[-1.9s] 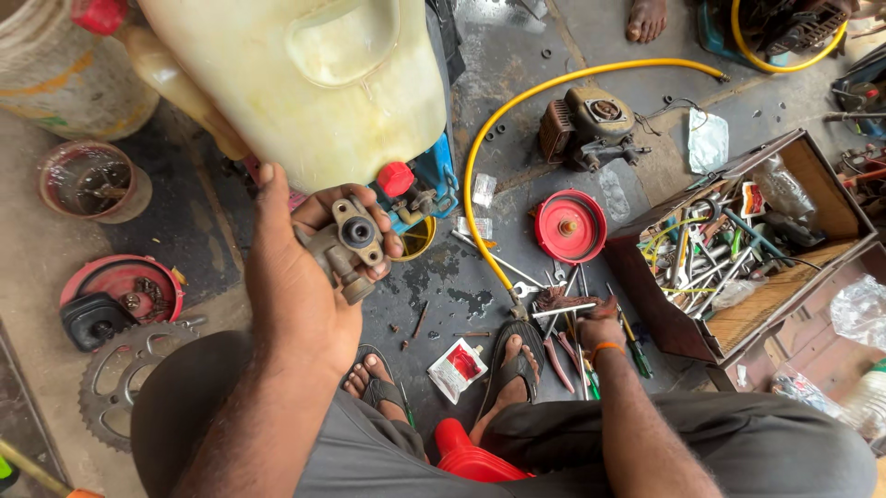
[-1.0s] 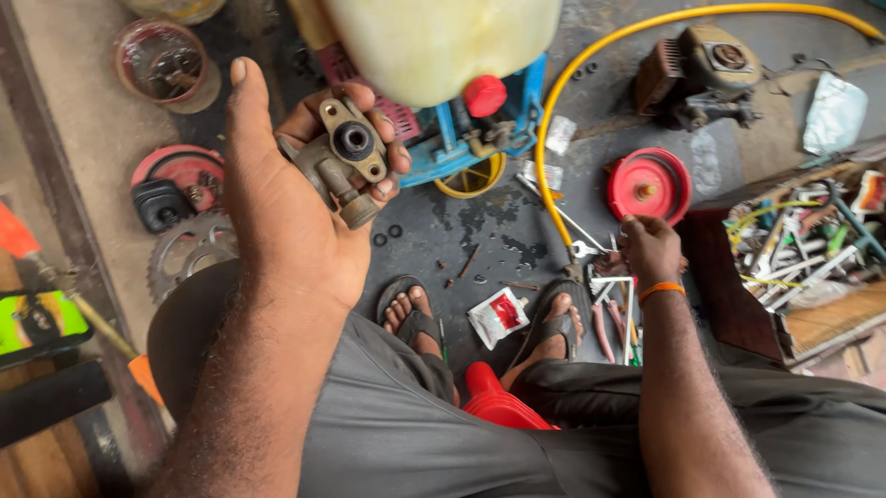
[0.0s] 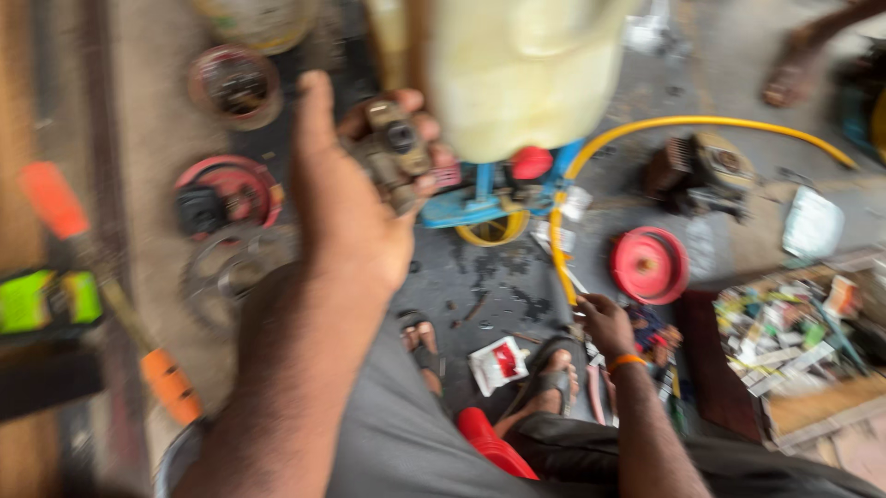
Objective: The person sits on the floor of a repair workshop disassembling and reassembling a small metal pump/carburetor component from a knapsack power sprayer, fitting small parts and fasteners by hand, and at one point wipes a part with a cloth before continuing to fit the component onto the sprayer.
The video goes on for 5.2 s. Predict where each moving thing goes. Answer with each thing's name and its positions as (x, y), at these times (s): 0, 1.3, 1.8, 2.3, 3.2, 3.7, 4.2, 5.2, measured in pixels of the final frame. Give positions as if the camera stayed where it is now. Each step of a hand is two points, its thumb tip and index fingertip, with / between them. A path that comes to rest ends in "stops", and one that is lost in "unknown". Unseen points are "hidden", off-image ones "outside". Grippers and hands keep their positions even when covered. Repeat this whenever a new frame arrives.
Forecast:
small metal pump housing: (390, 149) hidden (431, 185) (631, 317) (508, 280) (194, 261) (398, 367) (466, 241)
red and blue rag: (653, 336) (653, 336) (636, 326) (704, 308) outside hidden hidden hidden
long yellow hose: (640, 125) (640, 125) (640, 125) (640, 125) (640, 125) (640, 125) (640, 125) (682, 114)
right hand: (575, 293)/(573, 290) (823, 357)/(834, 337) (621, 315)/(655, 322) (696, 326)/(682, 291) outside (867, 369)/(814, 334) (824, 330)/(867, 312) (554, 277)/(560, 259)

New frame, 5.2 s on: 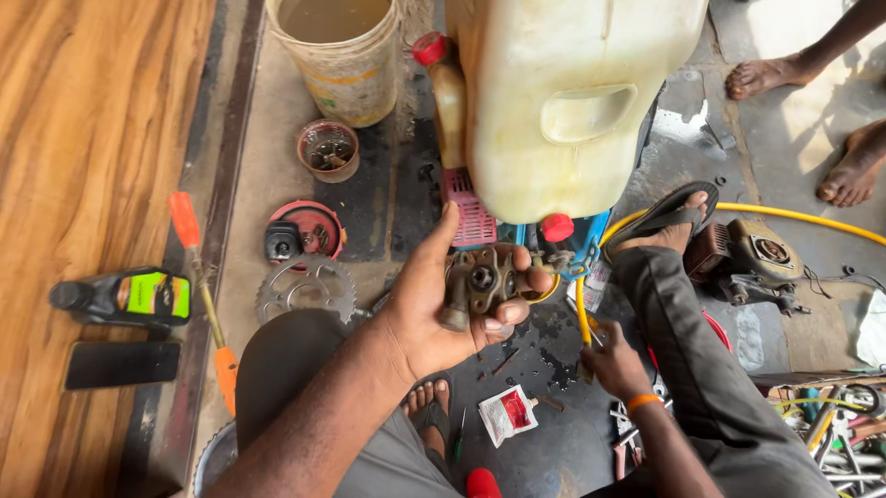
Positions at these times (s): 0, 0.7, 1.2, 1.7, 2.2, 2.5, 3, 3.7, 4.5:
small metal pump housing: (479, 284) (559, 319) (530, 309) (527, 299) (521, 293) (521, 291) (527, 310) (531, 319) (533, 315)
long yellow hose: (720, 206) (748, 238) (712, 216) (698, 215) (668, 198) (676, 194) (721, 217) (741, 222) (730, 216)
small rusty screw: (480, 375) hidden hidden hidden hidden hidden (545, 329) (533, 334) (531, 327)
left hand: (445, 197)/(515, 260) (522, 254)/(557, 296) (525, 265)/(531, 295) (532, 276)/(526, 281) (520, 268)/(516, 274) (518, 268)/(516, 273) (528, 288)/(524, 290) (529, 299)/(528, 300) (533, 292)/(534, 303)
right hand: (583, 349)/(592, 332) (601, 341)/(599, 311) (554, 325)/(559, 298) (559, 328)/(563, 324) (480, 373)/(488, 364) (469, 363)/(476, 354) (554, 336)/(543, 329) (538, 336)/(538, 331) (532, 330)/(538, 334)

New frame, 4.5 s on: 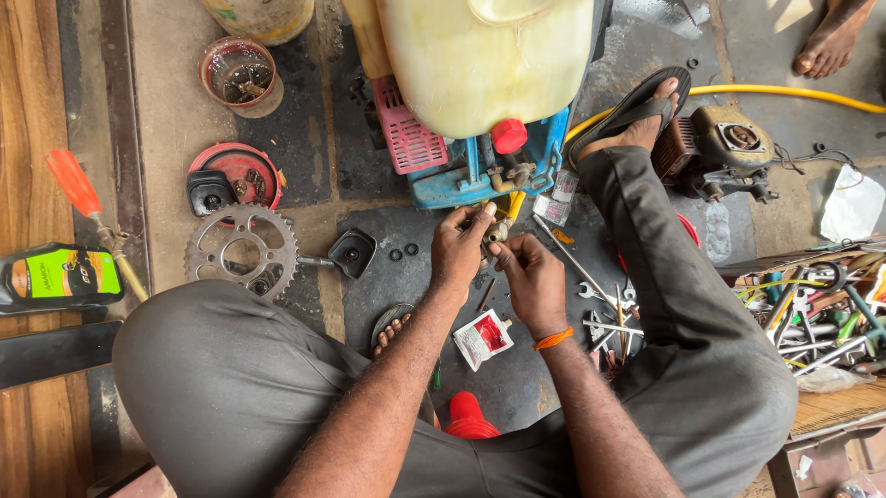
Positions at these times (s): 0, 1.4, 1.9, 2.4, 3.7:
small metal pump housing: (493, 234) (503, 234) hidden hidden (470, 221)
long yellow hose: (699, 90) (709, 85) (743, 89) (775, 93) (648, 76)
right hand: (493, 249)/(501, 253) (502, 251)/(509, 261) (601, 178)/(591, 162) (565, 204)/(547, 188) (480, 217)/(479, 206)

